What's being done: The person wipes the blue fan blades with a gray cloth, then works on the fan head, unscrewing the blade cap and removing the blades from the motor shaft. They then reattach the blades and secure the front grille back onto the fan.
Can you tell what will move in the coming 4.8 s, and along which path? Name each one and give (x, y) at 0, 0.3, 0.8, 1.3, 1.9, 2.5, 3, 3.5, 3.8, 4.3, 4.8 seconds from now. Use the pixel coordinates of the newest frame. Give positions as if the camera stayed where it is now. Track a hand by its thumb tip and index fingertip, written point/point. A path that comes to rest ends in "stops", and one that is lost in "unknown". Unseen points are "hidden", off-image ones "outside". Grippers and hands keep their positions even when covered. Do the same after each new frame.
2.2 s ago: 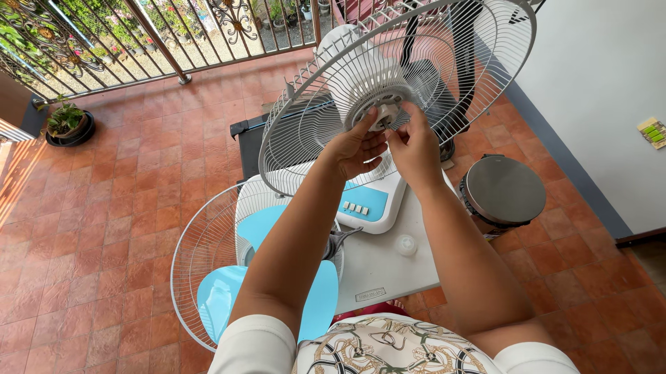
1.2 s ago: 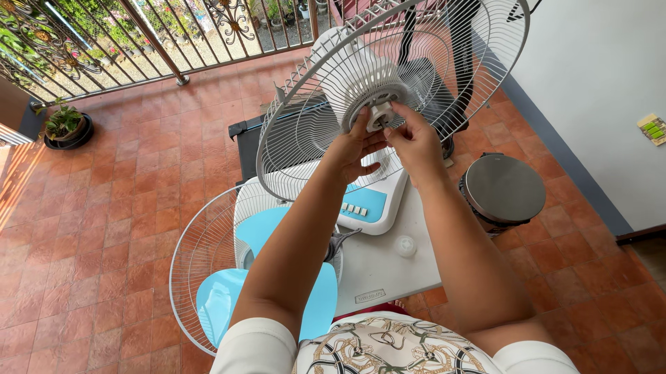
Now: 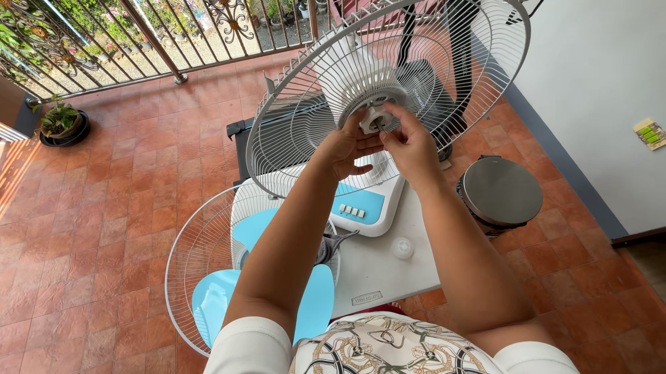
left hand: (364, 109)/(382, 131) (364, 115)/(379, 128) (361, 116)/(380, 134) (363, 115)/(377, 124) stops
right hand: (379, 136)/(384, 106) (381, 135)/(386, 104) (385, 133)/(389, 114) (387, 131)/(384, 123) (384, 132)/(388, 112) (387, 131)/(393, 113) (386, 131)/(391, 117) (386, 133)/(390, 118) (387, 133)/(391, 116) (388, 133)/(397, 113) (387, 134)/(391, 115)

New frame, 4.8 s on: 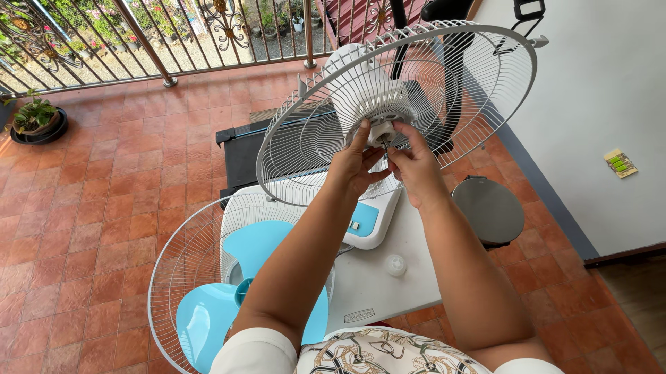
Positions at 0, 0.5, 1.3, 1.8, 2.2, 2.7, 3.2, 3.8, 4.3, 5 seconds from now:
left hand: (363, 122)/(376, 136) (362, 122)/(374, 137) (361, 122)/(373, 136) (361, 123)/(372, 135) (358, 123)/(370, 136) (372, 128)/(368, 137) (384, 148)/(360, 141) (385, 148)/(371, 143) (387, 147)/(372, 144) (387, 149)/(380, 143)
right hand: (390, 150)/(394, 131) (389, 147)/(391, 133) (389, 147)/(394, 129) (392, 148)/(391, 132) (391, 146)/(387, 135) (392, 152)/(393, 137) (397, 136)/(400, 137) (389, 122)/(385, 131) (399, 121)/(390, 136) (398, 120)/(389, 127)

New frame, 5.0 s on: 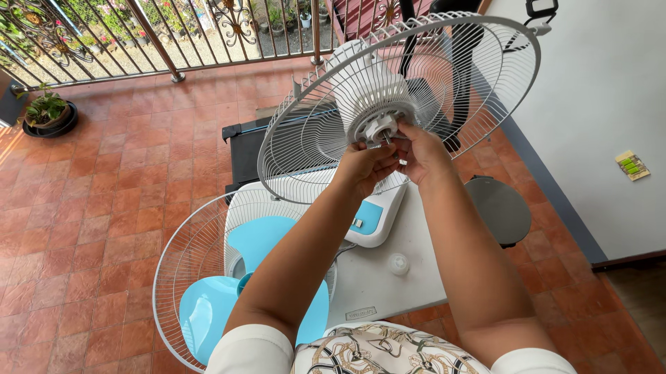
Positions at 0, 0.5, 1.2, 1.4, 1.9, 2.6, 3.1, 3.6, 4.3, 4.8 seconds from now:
left hand: (391, 148)/(384, 142) (390, 148)/(380, 142) (390, 150)/(378, 144) (390, 150)/(380, 145) (388, 149)/(379, 144) (375, 133)/(383, 137) (364, 124)/(376, 146) (362, 127)/(373, 142) (384, 144)/(363, 143) (385, 143)/(374, 142)
right hand: (402, 119)/(393, 126) (399, 120)/(405, 127) (398, 118)/(389, 129) (402, 118)/(385, 136) (382, 126)/(400, 124) (391, 161)/(392, 114) (388, 155)/(396, 114) (389, 156)/(392, 112) (399, 150)/(407, 119) (379, 121)/(393, 127)

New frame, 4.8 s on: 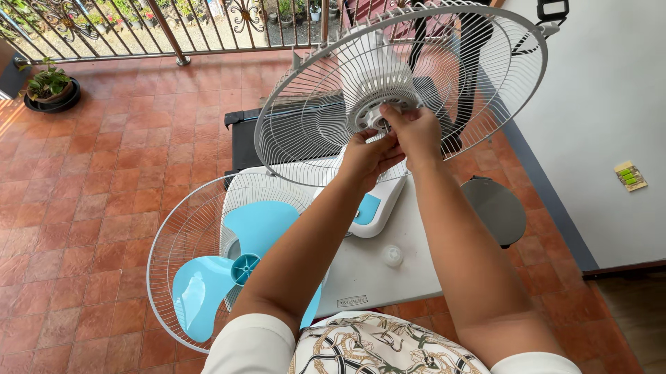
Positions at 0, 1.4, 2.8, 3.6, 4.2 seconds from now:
left hand: (391, 131)/(380, 131) (393, 134)/(396, 136) stops

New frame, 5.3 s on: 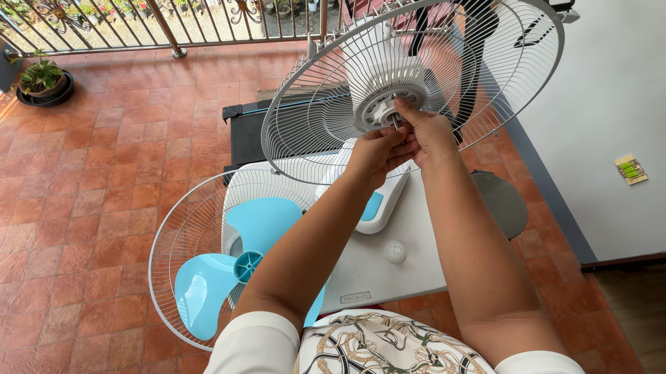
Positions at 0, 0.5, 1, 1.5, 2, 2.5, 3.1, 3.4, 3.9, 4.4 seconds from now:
blue three-blade fan propeller: (249, 267) (249, 267) (249, 267) (249, 267) (249, 267) (219, 282) (197, 289) (160, 292) (82, 317) (248, 258)
white plastic grille lock nut: (388, 112) (389, 113) (387, 115) (382, 99) stops
left hand: (399, 129)/(405, 131) (401, 129)/(404, 132) (403, 132)/(405, 136) (276, 217)/(286, 216) (222, 314)/(231, 318) (196, 320)/(219, 308) (213, 307)/(213, 283) (183, 303)/(185, 282) (65, 342)/(74, 321) (237, 258)/(249, 238)
right hand: (400, 101)/(405, 112) (402, 101)/(403, 114) (413, 103)/(404, 118) (442, 153)/(435, 162) (332, 216)/(334, 229) (282, 287)/(290, 271) (280, 275)/(279, 271) (249, 260)/(247, 264) (221, 258)/(223, 255) (268, 274)/(279, 242)

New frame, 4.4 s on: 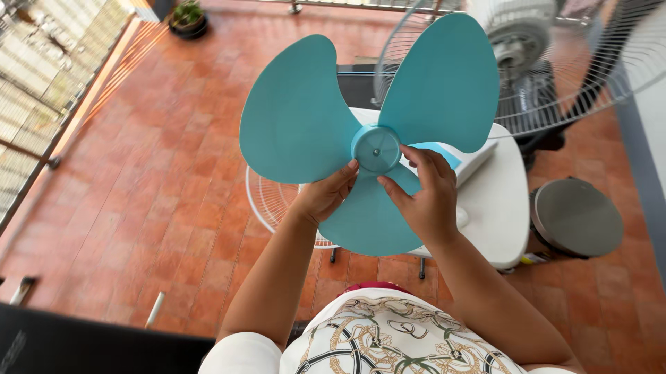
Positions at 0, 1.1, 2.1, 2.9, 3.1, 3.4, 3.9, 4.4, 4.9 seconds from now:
blue three-blade fan propeller: (376, 150) (569, 103) (563, 96) (567, 99) (567, 99) (573, 103) (556, 101) (575, 101) (545, 99)
left hand: (353, 161)/(362, 150) (456, 155)/(452, 148) (499, 110)/(494, 113) (515, 117)/(505, 111) (518, 116)/(508, 110) (521, 115)/(513, 111) (491, 127)/(486, 115) (494, 112)/(494, 112) (465, 116)/(467, 119)
right hand: (380, 178)/(402, 147) (523, 117)/(589, 101) (508, 112)/(575, 101) (511, 113)/(573, 103) (512, 112)/(573, 102) (516, 111)/(575, 106) (509, 110)/(568, 104) (512, 109)/(573, 103) (516, 109)/(559, 102)

